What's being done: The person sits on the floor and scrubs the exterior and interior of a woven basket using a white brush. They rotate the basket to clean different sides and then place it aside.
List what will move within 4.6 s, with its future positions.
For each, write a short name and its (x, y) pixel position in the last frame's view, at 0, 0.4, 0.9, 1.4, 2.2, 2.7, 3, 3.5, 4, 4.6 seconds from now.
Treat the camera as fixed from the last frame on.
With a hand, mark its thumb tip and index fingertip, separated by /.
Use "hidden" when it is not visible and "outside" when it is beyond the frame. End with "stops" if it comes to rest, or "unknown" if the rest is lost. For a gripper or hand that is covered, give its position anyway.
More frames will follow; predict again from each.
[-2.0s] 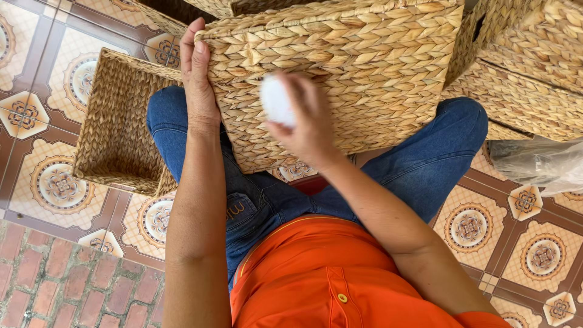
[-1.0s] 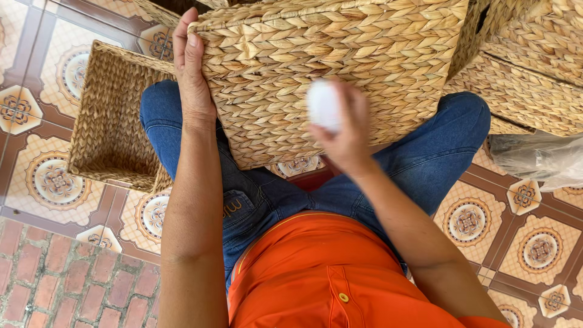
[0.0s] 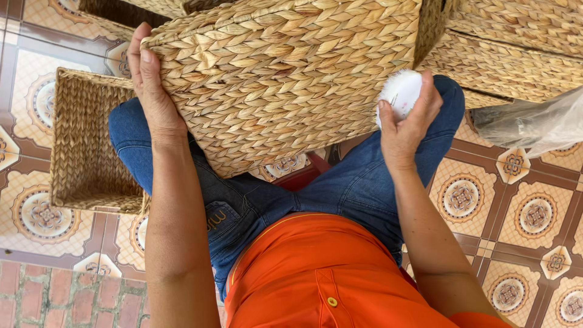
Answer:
large woven basket: (287, 80) (282, 79) (282, 73) (282, 72) (280, 70) (279, 75) (283, 70) (284, 70) (280, 70) (281, 66)
white oval scrub brush: (399, 97) (296, 123) (339, 81) (345, 64) (331, 29) (346, 31) (336, 48) (299, 86) (354, 79) (404, 76)
right hand: (382, 102)/(429, 74) (288, 141)/(304, 103) (328, 99)/(364, 59) (331, 81)/(365, 41) (307, 54)/(345, 9) (325, 45)/(368, 5) (321, 68)/(357, 23) (284, 107)/(311, 65) (336, 93)/(373, 58) (393, 78)/(435, 46)

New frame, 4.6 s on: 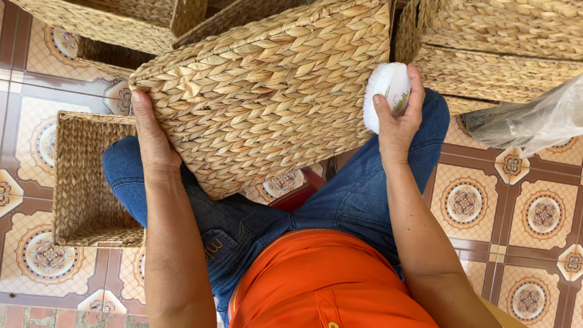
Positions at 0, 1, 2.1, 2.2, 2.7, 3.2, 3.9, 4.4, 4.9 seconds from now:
large woven basket: (269, 95) (273, 104) (273, 103) (275, 101) (284, 109) (281, 103) stops
white oval scrub brush: (386, 95) (380, 101) (275, 149) (265, 155) (301, 137) (288, 131) (274, 96) (169, 93) (281, 53)
left hand: (135, 94)/(145, 77) (160, 92)/(156, 72) (158, 88)/(161, 70) (159, 87)/(162, 70) (162, 92)/(161, 71) (146, 92)/(156, 69) (141, 95)/(156, 70) (142, 92)/(152, 72) (147, 93)/(154, 70)
right hand: (377, 97)/(412, 65) (367, 108)/(399, 76) (267, 165)/(280, 127) (258, 175)/(264, 136) (289, 152)/(312, 123) (283, 147)/(296, 112) (263, 110)/(283, 77) (163, 117)/(167, 69) (263, 64)/(293, 34)

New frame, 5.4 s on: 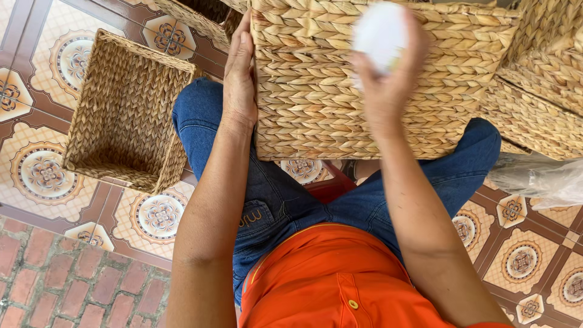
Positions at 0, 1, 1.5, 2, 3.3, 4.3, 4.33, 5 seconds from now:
large woven basket: (373, 80) (376, 84) (376, 94) (379, 91) (364, 84) (370, 92) stops
white oval scrub brush: (380, 38) (383, 94) (346, 127) (271, 147) (424, 127) (321, 139) (307, 140) (343, 131)
left hand: (241, 39)/(249, 13) (253, 41)/(251, 16) (253, 48)/(255, 25) (252, 43)/(255, 25) (247, 38)/(247, 12) (244, 40)/(249, 19) stops
right hand: (360, 56)/(407, 24) (362, 106)/(403, 77) (330, 142)/(359, 109) (264, 172)/(267, 135) (400, 136)/(447, 113) (309, 159)/(329, 129) (302, 162)/(318, 130) (327, 146)/(353, 116)

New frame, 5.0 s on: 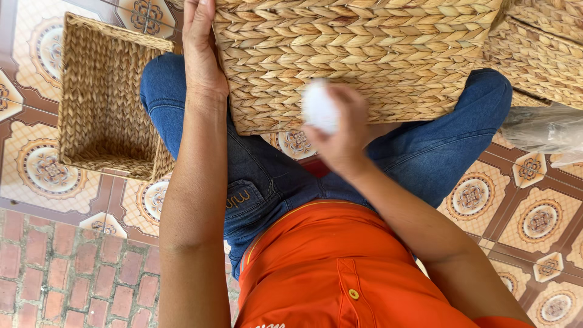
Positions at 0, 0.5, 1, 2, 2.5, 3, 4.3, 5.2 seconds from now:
large woven basket: (351, 60) (351, 59) (344, 45) (342, 51) (376, 23) (380, 66) (358, 10) (350, 20)
white oval scrub brush: (321, 107) (417, 88) (316, 61) (463, 60) (519, 77) (534, 12) (488, 56) (481, 68)
left hand: (203, 6)/outside (202, 2)/outside (198, 5)/outside (195, 8)/(225, 29) (184, 1)/outside (175, 5)/(216, 19) (218, 46)/outside (209, 22)/outside
right hand: (306, 124)/(330, 89) (393, 95)/(439, 63) (293, 79)/(327, 29) (486, 40)/(471, 31) (556, 53)/outside (543, 39)/(523, 2) (519, 48)/(505, 22) (508, 61)/(504, 39)

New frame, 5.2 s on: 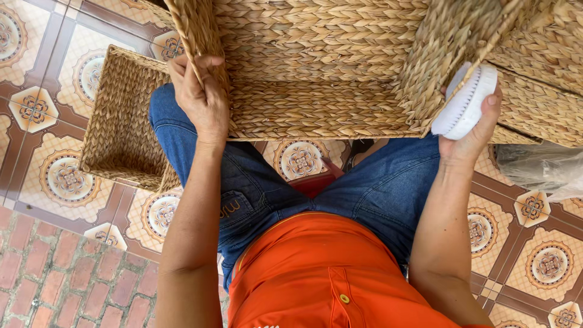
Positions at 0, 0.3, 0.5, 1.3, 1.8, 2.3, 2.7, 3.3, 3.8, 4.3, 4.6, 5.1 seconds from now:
large woven basket: (332, 64) (334, 49) (302, 45) (299, 73) (311, 71) (303, 73) (305, 75) (307, 75) (300, 80) (298, 77) stops
white oval scrub brush: (465, 102) (459, 95) (381, 90) (389, 98) (299, 99) (359, 99) (309, 104) (312, 103) (388, 101) (281, 111) (351, 104) (313, 112)
left hand: (201, 71)/(208, 52) (200, 81)/(195, 62) (221, 84)/(217, 54) (223, 90)/(229, 74) (223, 90)/(230, 69) (222, 89)/(230, 72) (224, 92)/(230, 73) (225, 93)/(232, 74) (223, 93)/(231, 76) (222, 92)/(225, 71) (225, 95)/(228, 74) (228, 90)/(224, 63)
right hand: (490, 98)/(488, 73) (476, 89)/(486, 69) (380, 99)/(391, 73) (373, 88)/(386, 68) (290, 100)/(294, 77) (344, 95)/(355, 76) (298, 104)/(301, 80) (299, 104)/(304, 89) (375, 97)/(386, 77) (269, 113)/(276, 90) (343, 105)/(352, 78) (298, 113)/(304, 87)

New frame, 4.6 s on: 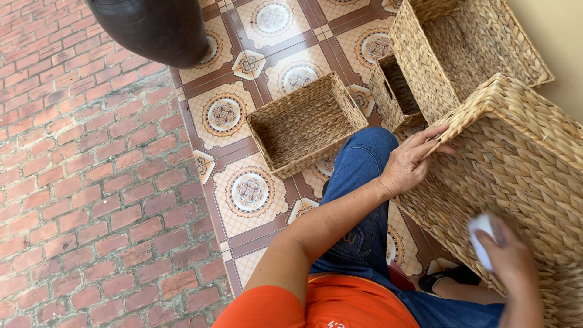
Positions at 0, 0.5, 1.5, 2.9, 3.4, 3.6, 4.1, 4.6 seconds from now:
large woven basket: (506, 196) (498, 193) (512, 201) (517, 221) (514, 219) (523, 226) (518, 229) (532, 203)
white oval scrub brush: (484, 240) (454, 218) (407, 197) (531, 242) (465, 191) (540, 268) (525, 249) (453, 201)
left hand: (424, 154)/(448, 146) (428, 153)/(454, 138) (424, 154)/(450, 149) (431, 151)/(454, 149) (423, 153)/(450, 148) (434, 152)/(457, 152) (430, 155)/(453, 153) (429, 154)/(462, 137)
right hand: (479, 235)/(501, 222) (443, 208)/(462, 194) (394, 202)/(418, 182) (510, 243)/(527, 244) (448, 198)/(465, 184) (525, 260)/(542, 254) (506, 248)/(527, 244) (443, 199)/(462, 182)

